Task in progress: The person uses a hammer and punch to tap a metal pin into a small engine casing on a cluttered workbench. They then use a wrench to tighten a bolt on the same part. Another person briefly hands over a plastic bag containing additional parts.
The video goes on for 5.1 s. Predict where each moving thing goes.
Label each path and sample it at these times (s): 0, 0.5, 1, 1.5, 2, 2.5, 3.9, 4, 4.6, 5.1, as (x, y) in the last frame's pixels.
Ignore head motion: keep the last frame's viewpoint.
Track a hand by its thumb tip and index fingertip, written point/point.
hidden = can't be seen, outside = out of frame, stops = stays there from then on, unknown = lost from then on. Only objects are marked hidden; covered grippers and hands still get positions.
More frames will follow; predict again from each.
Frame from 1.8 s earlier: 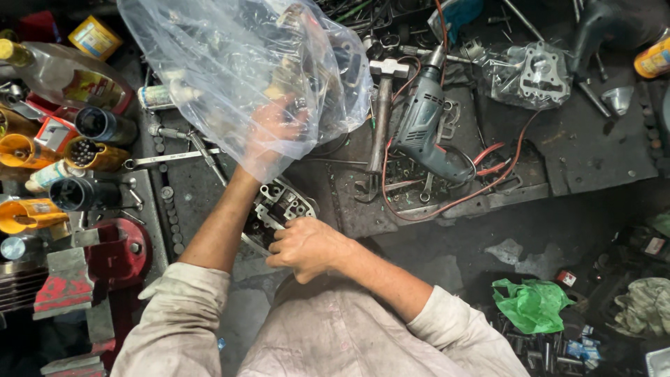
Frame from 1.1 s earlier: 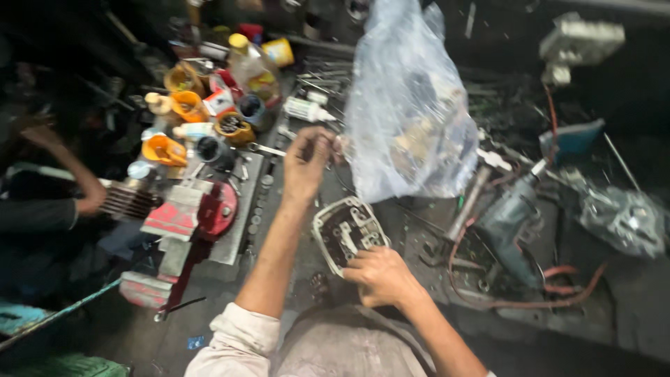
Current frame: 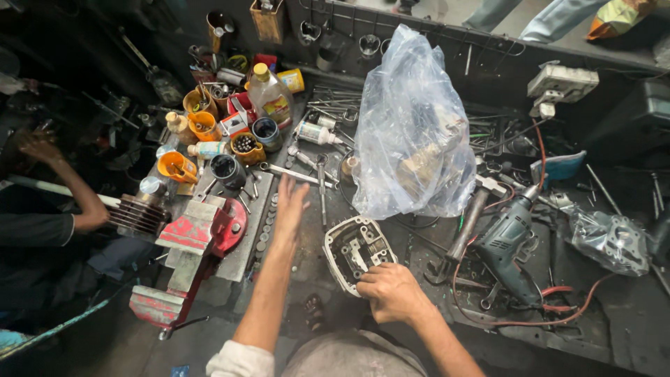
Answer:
left hand: (306, 185)/(286, 172) (353, 243)/(356, 230) (360, 244)/(357, 230) (360, 249)/(358, 236) (360, 248)/(352, 231) (361, 253)/(360, 244) (359, 256)/(361, 250) (360, 255)/(360, 248) (356, 265)/(361, 260) (356, 264)/(361, 264)
right hand: (376, 303)/(370, 296) (398, 323)/(378, 313) (395, 325)/(390, 324) (393, 290)/(402, 282) (394, 333)/(385, 333) (398, 293)/(409, 288) (393, 337)/(371, 327) (394, 340)/(379, 335) (391, 288)/(395, 280) (390, 355)/(379, 348)

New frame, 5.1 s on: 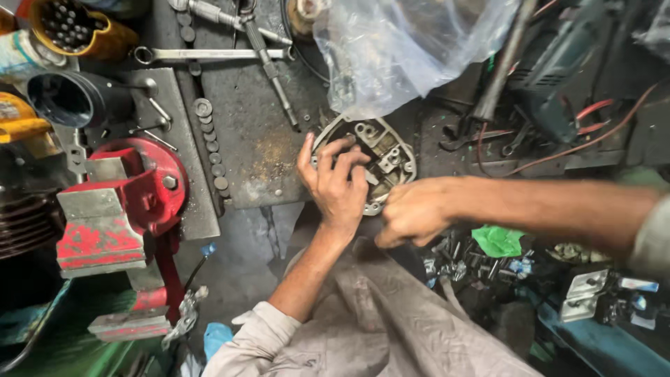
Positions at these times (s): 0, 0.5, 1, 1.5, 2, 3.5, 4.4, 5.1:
small metal engine cylinder head: (365, 163) (365, 164) (365, 164) (367, 159) (368, 166) (368, 164) (367, 159) (357, 150)
left hand: (354, 159)/(361, 159) (358, 159)/(365, 162) (359, 159)/(364, 164) (359, 156)/(365, 161) (357, 166)/(367, 166) (355, 151)/(346, 145) (351, 164)/(350, 140) (402, 178)/(396, 120)
right hand: (414, 239)/(401, 236) (399, 204)/(403, 200) (397, 239)/(391, 231) (387, 231)/(380, 228) (410, 205)/(411, 190) (424, 239)/(383, 234) (449, 183)/(444, 183) (409, 224)/(399, 205)

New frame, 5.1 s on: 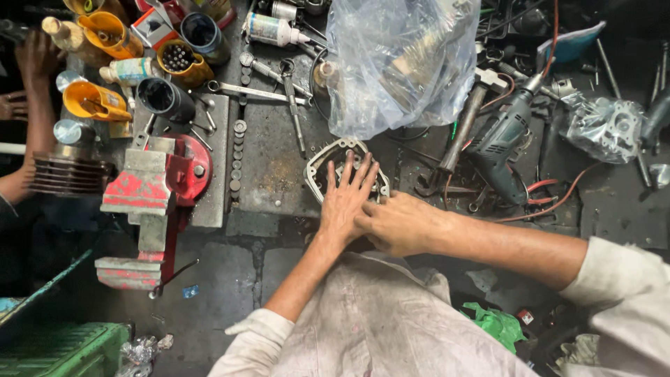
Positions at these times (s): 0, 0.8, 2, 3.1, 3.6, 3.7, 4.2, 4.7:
left hand: (380, 209)/(377, 157) (374, 210)/(382, 169) (381, 215)/(381, 167) (373, 214)/(381, 171) (385, 218)/(381, 168) (384, 218)/(381, 168) (387, 219)/(381, 170) (388, 230)/(381, 172)
right hand: (380, 241)/(374, 226) (386, 208)/(373, 200) (386, 246)/(380, 225) (364, 222)/(363, 208) (372, 252)/(366, 226) (367, 249)/(363, 228) (384, 238)/(392, 206) (387, 223)/(393, 215)

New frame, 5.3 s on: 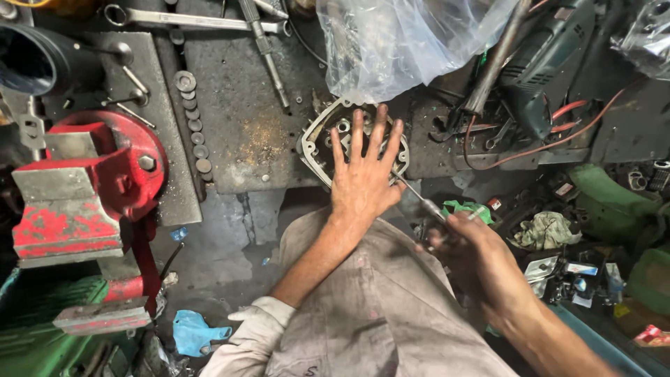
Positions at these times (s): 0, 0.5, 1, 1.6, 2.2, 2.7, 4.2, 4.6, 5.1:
small metal engine cylinder head: (353, 147) (348, 145) (345, 139) (346, 137) (342, 134) (289, 158) (374, 283) outside (294, 170)
T-handle tap wrench with long bit: (430, 207) (479, 194) (446, 180) (450, 108) stops
left hand: (403, 185)/(398, 120) (398, 181)/(393, 119) (391, 174)/(388, 113) (394, 170)/(385, 155) (378, 175)/(372, 168) (252, 179)/(255, 180) (347, 328)/(263, 324) outside (329, 204)/(250, 184)
right hand: (451, 216)/(447, 227) (475, 221)/(473, 229) (432, 198)/(442, 201) (454, 157)/(460, 147) (448, 164)/(449, 157) (430, 168)/(431, 162) (451, 285)/(409, 222) (647, 362)/(633, 268) (316, 133)/(282, 103)

